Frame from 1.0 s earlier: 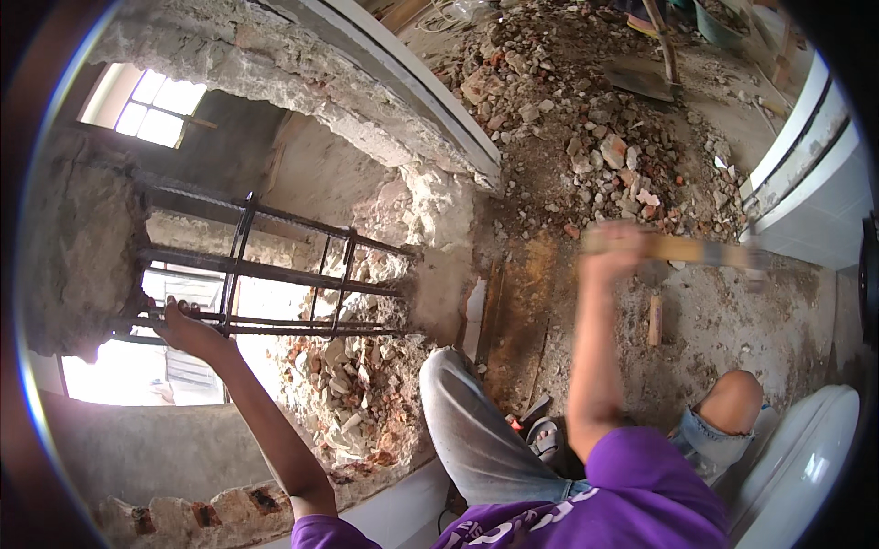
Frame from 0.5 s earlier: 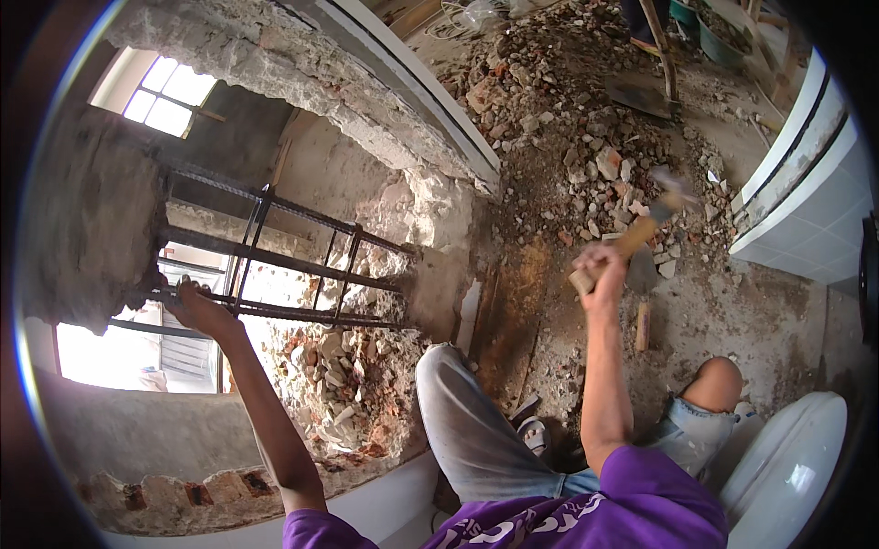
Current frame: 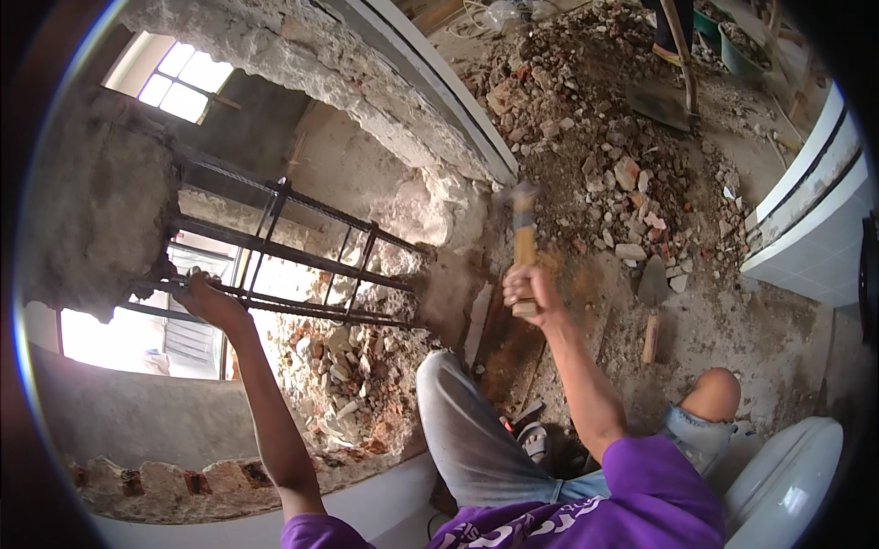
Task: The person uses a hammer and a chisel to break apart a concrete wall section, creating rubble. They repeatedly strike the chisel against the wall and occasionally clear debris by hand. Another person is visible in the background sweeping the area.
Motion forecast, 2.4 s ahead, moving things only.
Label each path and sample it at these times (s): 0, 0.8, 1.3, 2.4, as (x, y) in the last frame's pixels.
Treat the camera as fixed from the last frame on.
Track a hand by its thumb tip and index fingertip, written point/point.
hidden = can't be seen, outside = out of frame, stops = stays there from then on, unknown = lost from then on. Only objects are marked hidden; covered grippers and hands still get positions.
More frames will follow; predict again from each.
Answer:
wooden-handled hammer: (525, 244) (578, 238) (655, 242) (725, 284)
right hand: (515, 269)/(522, 271) (560, 303)/(562, 301) (657, 280)/(630, 273) (698, 263)/(686, 271)

